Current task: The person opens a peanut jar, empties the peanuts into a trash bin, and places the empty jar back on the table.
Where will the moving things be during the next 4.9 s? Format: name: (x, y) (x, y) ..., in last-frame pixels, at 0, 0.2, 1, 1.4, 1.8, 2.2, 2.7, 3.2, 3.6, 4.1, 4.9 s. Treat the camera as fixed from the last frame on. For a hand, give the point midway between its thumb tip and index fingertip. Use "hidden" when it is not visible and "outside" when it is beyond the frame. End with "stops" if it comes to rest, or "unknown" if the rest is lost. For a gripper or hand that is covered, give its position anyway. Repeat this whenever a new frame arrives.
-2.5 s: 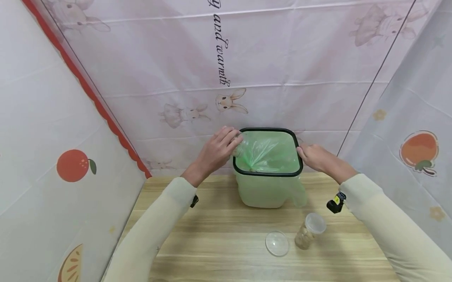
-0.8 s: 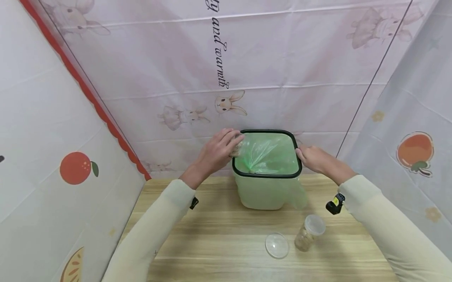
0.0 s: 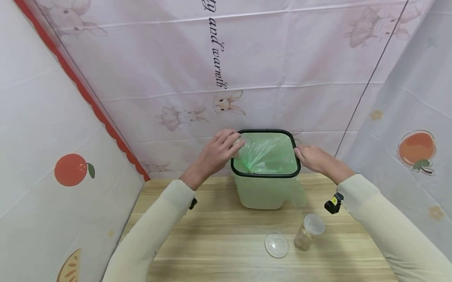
clear plastic peanut jar: (237, 149) (236, 149) (235, 148) (232, 146) (225, 149) (218, 156) (212, 169) (218, 200) (223, 217) (222, 220) (222, 225)
left hand: (237, 143) (235, 143) (235, 143) (227, 142) (222, 149) (216, 155) (209, 172) (215, 200) (220, 216) (219, 220) (219, 224)

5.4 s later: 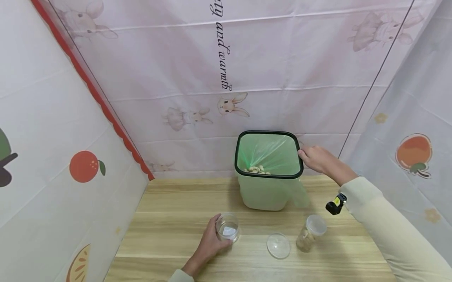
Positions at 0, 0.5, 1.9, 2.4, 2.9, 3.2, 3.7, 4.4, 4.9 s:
left hand: (223, 227) (224, 222) (255, 226) (268, 227) (282, 228) (288, 229) (299, 230) (308, 232) (308, 233)
right hand: (296, 153) (299, 158) (305, 189) (304, 205) (302, 218) (304, 222) stops

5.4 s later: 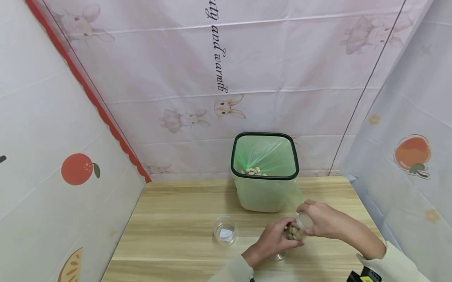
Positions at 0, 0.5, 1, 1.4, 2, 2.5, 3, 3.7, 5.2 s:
clear plastic peanut jar: (296, 230) (288, 227) (277, 227) (273, 232) (268, 225) (268, 224) (266, 226) (267, 222) (264, 218)
translucent round jar lid: (304, 220) (299, 219) (289, 222) (286, 227) (283, 218) (285, 218) (283, 220) (283, 215) (281, 210)
left hand: (297, 232) (285, 230) (274, 231) (272, 236) (266, 228) (265, 227) (265, 228) (264, 223) (261, 220)
right hand: (297, 223) (289, 220) (280, 223) (277, 229) (274, 213) (275, 218) (274, 222) (272, 215) (270, 209)

